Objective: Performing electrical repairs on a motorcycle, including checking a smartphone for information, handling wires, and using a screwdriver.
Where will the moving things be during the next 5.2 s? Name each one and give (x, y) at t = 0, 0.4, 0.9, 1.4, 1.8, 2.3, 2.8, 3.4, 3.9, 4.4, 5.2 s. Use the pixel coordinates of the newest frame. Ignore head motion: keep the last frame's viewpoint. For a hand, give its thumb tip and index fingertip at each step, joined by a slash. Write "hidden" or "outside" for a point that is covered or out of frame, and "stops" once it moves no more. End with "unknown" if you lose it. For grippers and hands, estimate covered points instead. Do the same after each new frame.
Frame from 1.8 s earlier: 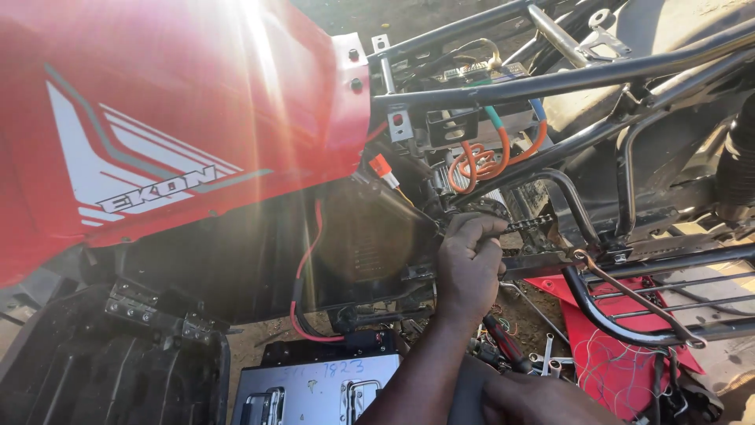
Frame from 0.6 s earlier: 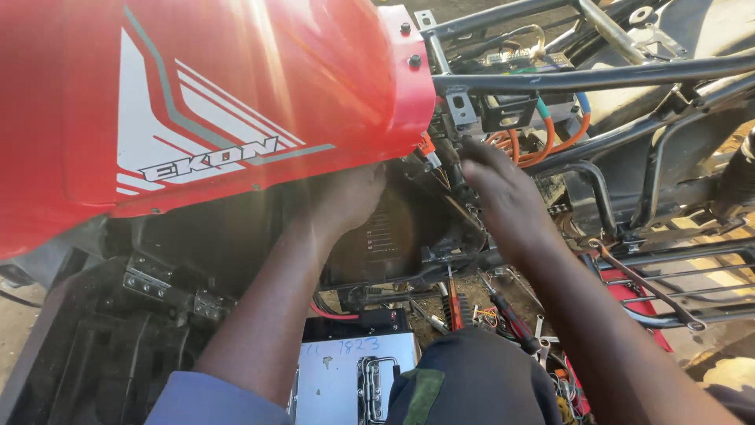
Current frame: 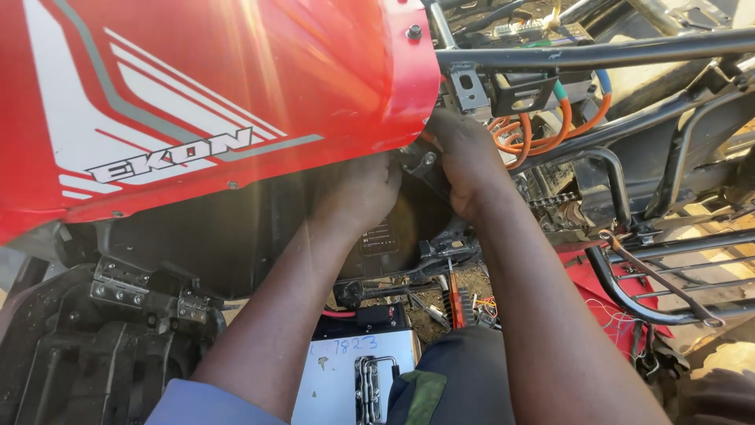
white plastic wire connector: hidden hidden hidden (437, 142) (441, 148) (447, 156) (453, 165) (464, 253) (436, 214) stops
orange plastic connector: (426, 134) (425, 134) (424, 133) (424, 135) (423, 136) (423, 135) (411, 136) hidden hidden (416, 139) (416, 139)
left hand: (394, 141)/(401, 139) (390, 151)/(397, 157) (390, 146)/(391, 148) (368, 172)/(367, 168) (368, 186)/(365, 180) (395, 158)/(386, 142) (411, 150)/(397, 127) (416, 147)/(410, 146) (391, 119)/(403, 122) (418, 224)/(412, 200) (398, 371)/(396, 351)
right hand: (413, 121)/(408, 123) (422, 144)/(420, 140) (432, 138)/(417, 119) (426, 146)/(419, 133) (431, 144)/(420, 142) (439, 135)/(429, 139) (459, 183)/(458, 171) (480, 254)/(457, 225) (500, 407)/(479, 370) (562, 401)/(529, 374) (560, 396)/(564, 390)

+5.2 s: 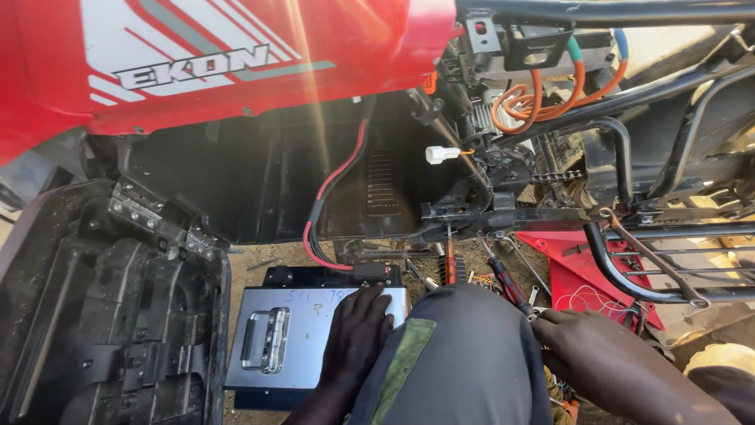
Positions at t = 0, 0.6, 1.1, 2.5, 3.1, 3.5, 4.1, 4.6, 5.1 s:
right hand: (540, 353)/(545, 349) (533, 366)/(537, 361) (535, 362)/(536, 360) (526, 370)/(524, 356) (537, 364)/(533, 359) (543, 365)/(535, 355) (543, 363)/(531, 351) (540, 363)/(530, 353) (537, 364)/(529, 355)

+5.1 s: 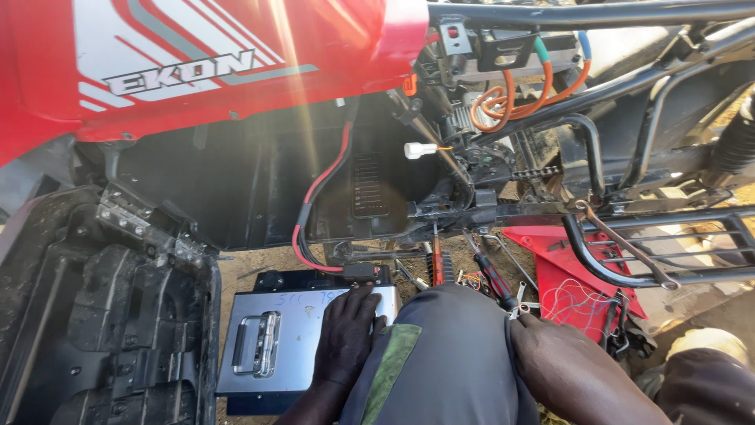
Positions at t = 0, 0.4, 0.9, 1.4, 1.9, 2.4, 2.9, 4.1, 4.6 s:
right hand: (524, 355)/(516, 347) (512, 344)/(516, 346) (523, 346)/(517, 348) stops

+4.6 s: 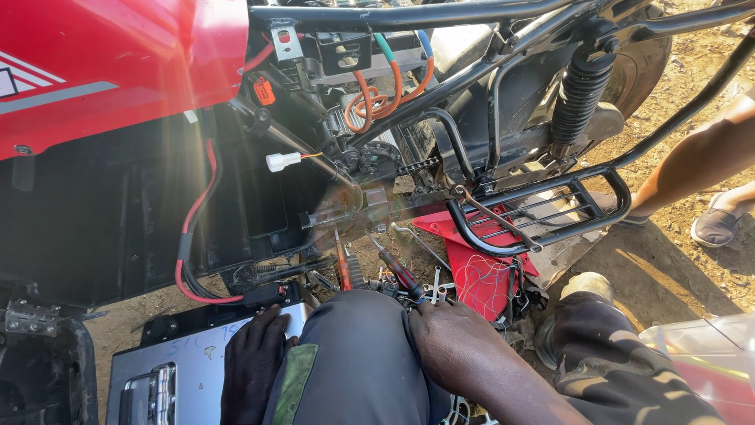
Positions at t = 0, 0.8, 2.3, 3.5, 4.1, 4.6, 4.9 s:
left hand: (295, 341)/(287, 317) (295, 341)/(287, 317) (295, 341)/(286, 316) (294, 340)/(286, 314) (295, 341)/(287, 314) (294, 341)/(286, 315) (306, 274)/(315, 262)

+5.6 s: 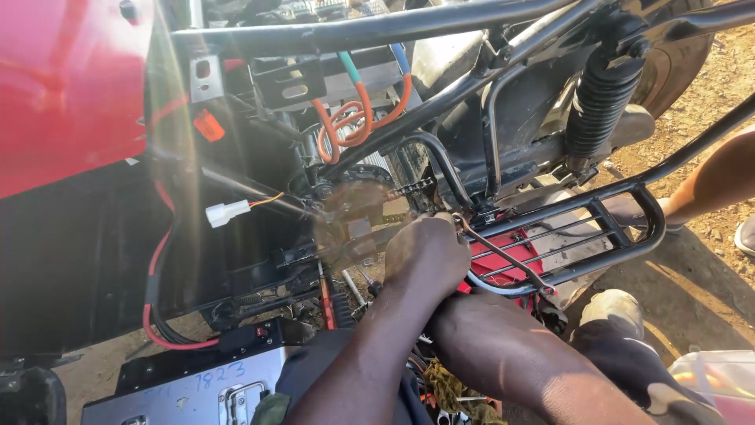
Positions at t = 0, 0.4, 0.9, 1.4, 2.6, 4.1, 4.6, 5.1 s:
orange-handled screwdriver: (327, 301) (327, 301) (327, 316) hidden (321, 326) (261, 353) (249, 312) (249, 340)
left hand: (456, 239)/(450, 240) (456, 246)/(459, 239) (337, 283)/(341, 268) (342, 309)/(325, 271) (308, 316)/(303, 320) (244, 384)/(250, 371) (205, 353)/(226, 358) (234, 360)/(248, 349)
right hand: (474, 350)/(457, 363) (452, 324)/(464, 341) (450, 352)/(451, 353) (437, 356)/(431, 350) (367, 337)/(367, 345) (393, 347)/(384, 322) (396, 339)/(400, 331) (402, 345)/(408, 332)

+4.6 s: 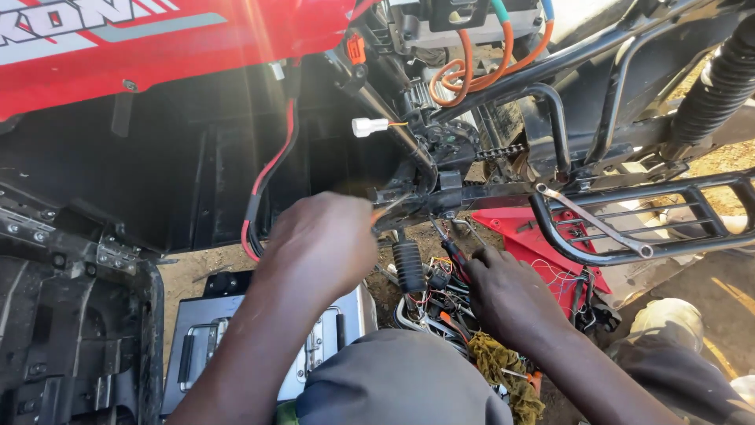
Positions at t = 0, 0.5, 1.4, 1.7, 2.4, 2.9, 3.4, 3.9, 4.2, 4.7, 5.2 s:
orange-handled screwdriver: (374, 217) (359, 249) (406, 236) (411, 235) (416, 232) (415, 232) (416, 230) (411, 247) (409, 251) (395, 253) (406, 254)
left hand: (338, 242)/(346, 256) (352, 259)/(352, 260) (412, 242)/(421, 260) (420, 242)/(419, 249) (429, 245)/(418, 236) (426, 238)/(414, 233) (424, 235)/(414, 226) (418, 241)/(413, 230) (420, 239)/(409, 233) (413, 243)/(418, 241) (414, 229)/(428, 245)
right hand: (473, 285)/(475, 279) (474, 293)/(479, 284) (471, 292)/(478, 280) (471, 290)/(476, 276) (444, 256)/(449, 255) (445, 255)/(449, 262) stops

